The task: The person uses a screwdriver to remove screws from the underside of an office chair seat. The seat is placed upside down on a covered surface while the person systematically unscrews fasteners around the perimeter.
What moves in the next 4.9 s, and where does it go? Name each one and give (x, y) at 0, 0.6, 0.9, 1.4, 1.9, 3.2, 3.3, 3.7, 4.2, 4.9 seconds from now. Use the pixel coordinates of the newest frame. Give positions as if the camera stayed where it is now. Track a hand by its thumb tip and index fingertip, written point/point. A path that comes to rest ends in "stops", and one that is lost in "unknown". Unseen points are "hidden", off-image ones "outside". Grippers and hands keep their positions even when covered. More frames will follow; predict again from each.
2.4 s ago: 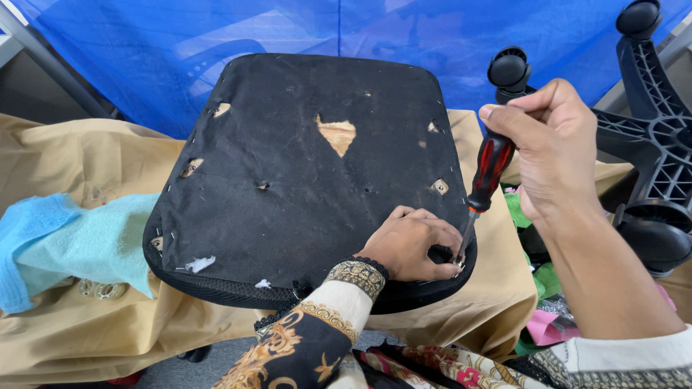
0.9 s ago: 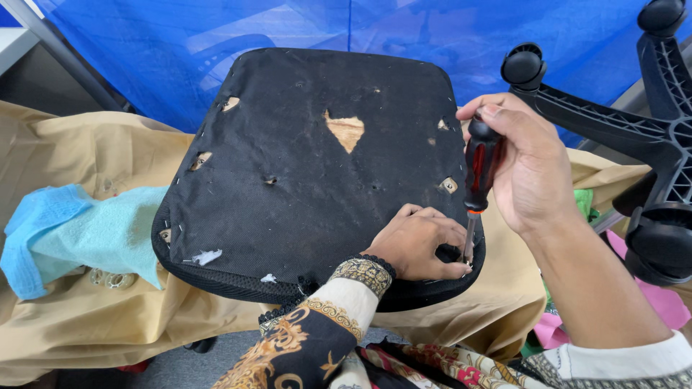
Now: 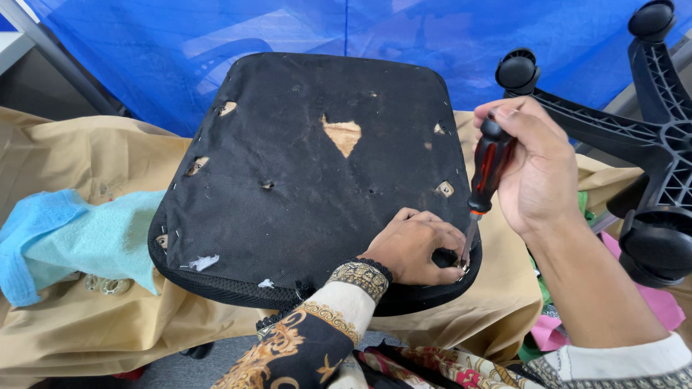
red and black screwdriver: (483, 184) (492, 186) (490, 185) (503, 195) (496, 204) (495, 190) (491, 190) (486, 189) (481, 185) (478, 193)
right hand: (506, 112)/(500, 113) (539, 120)/(512, 107) (507, 117)/(534, 115) (511, 103)/(526, 113) (517, 127)/(512, 133) (561, 108)/(524, 130) (545, 116)/(512, 122) (487, 127)/(519, 117) (519, 109)/(486, 109) (468, 123)/(475, 124)

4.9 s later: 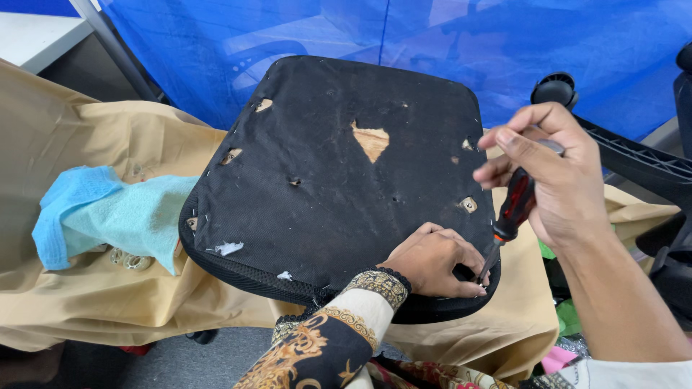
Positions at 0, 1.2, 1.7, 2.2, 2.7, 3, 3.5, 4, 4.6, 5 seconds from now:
red and black screwdriver: (512, 211) (512, 215) (489, 211) (500, 217) (502, 227) (518, 211) (543, 221) (542, 224) (545, 231) (544, 225)
right hand: (511, 141)/(518, 142) (512, 120)/(506, 147) (507, 142)/(482, 143) (477, 157)/(516, 151) (467, 194)/(493, 195) (543, 192)/(519, 161) (568, 196)/(582, 174) (563, 206)/(550, 170) (551, 192)/(582, 198) (573, 221)/(557, 178)

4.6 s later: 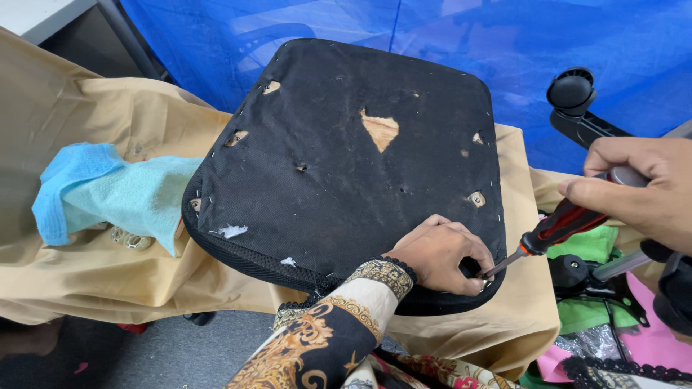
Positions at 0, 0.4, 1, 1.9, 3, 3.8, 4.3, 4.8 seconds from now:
red and black screwdriver: (557, 228) (556, 222) (550, 220) (560, 226) (540, 221) (563, 237) (557, 236) (572, 242)
right hand: (565, 189)/(597, 195) (588, 219)/(573, 174) (554, 204)/(547, 169) (587, 223)/(579, 188) (539, 196)/(561, 187) (573, 242)/(534, 184) (575, 226)/(590, 208) (600, 255)/(580, 221)

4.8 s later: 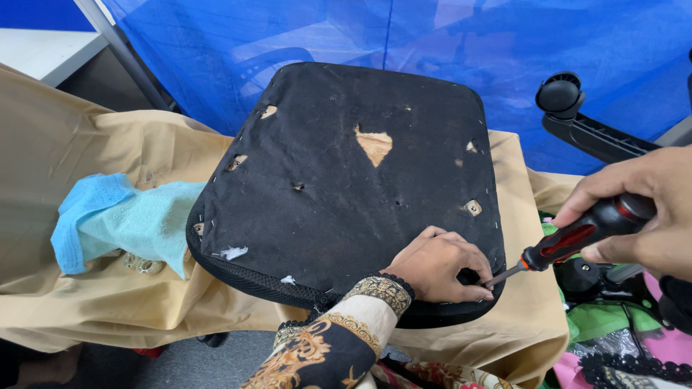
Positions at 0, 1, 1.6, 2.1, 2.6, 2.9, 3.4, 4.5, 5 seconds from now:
red and black screwdriver: (562, 244) (552, 239) (546, 231) (541, 231) (558, 232) (562, 239) (556, 237) (542, 228) (547, 232)
left hand: (489, 303)/(484, 287) (486, 299)/(481, 285) (488, 297)/(482, 283) (488, 297)/(481, 279) (487, 296)/(481, 283) (485, 296)/(482, 282) (484, 294)/(482, 281) stops
right hand: (591, 256)/(568, 223) (574, 220)/(593, 209) (563, 211)/(598, 206) (564, 219)/(558, 193) (596, 228)/(561, 197) (581, 212)/(610, 207) (563, 236)/(582, 215) (548, 232)/(522, 199) (548, 197)/(592, 216)

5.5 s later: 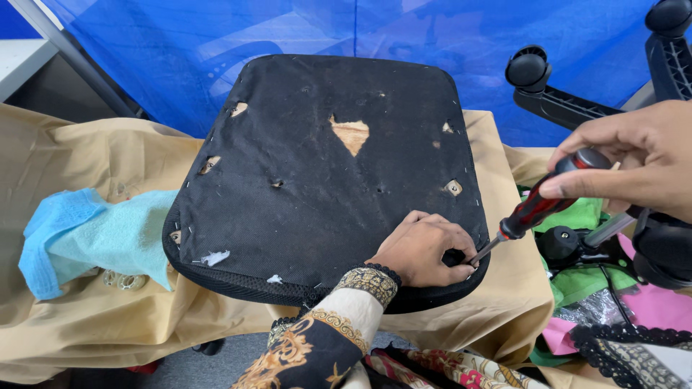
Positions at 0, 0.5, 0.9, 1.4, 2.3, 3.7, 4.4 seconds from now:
red and black screwdriver: (532, 210) (516, 212) (521, 213) (536, 208) (528, 213) (525, 204) (540, 214)
right hand: (556, 191)/(565, 170) (544, 212)/(519, 169) (534, 201)/(576, 198) (557, 207)/(543, 178) (545, 208)/(538, 177) (557, 198)/(531, 163) (559, 193)/(571, 175)

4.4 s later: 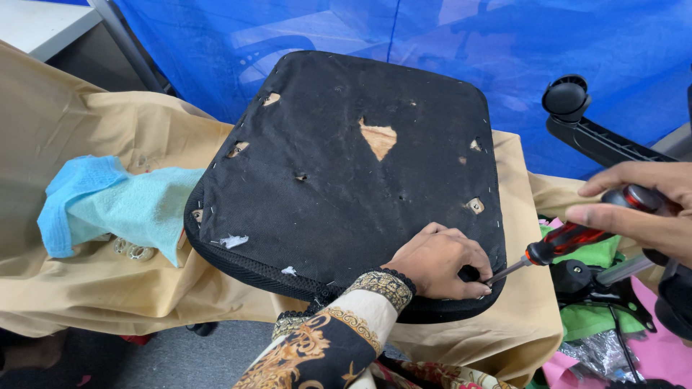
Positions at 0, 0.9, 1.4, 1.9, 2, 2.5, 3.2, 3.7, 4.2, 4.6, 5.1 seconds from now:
red and black screwdriver: (563, 240) (578, 242) (559, 237) (555, 228) (558, 227) (569, 232) (563, 233) (564, 233) (564, 228) (565, 230) (558, 227)
right hand: (586, 222)/(601, 205) (600, 209)/(613, 210) (607, 235)/(579, 199) (562, 199)/(609, 207) (562, 195)/(597, 202) (616, 215)/(596, 185) (629, 215)/(594, 184) (598, 202)/(615, 192) (619, 201)/(588, 167) (604, 201)/(616, 189) (624, 194)/(584, 169)

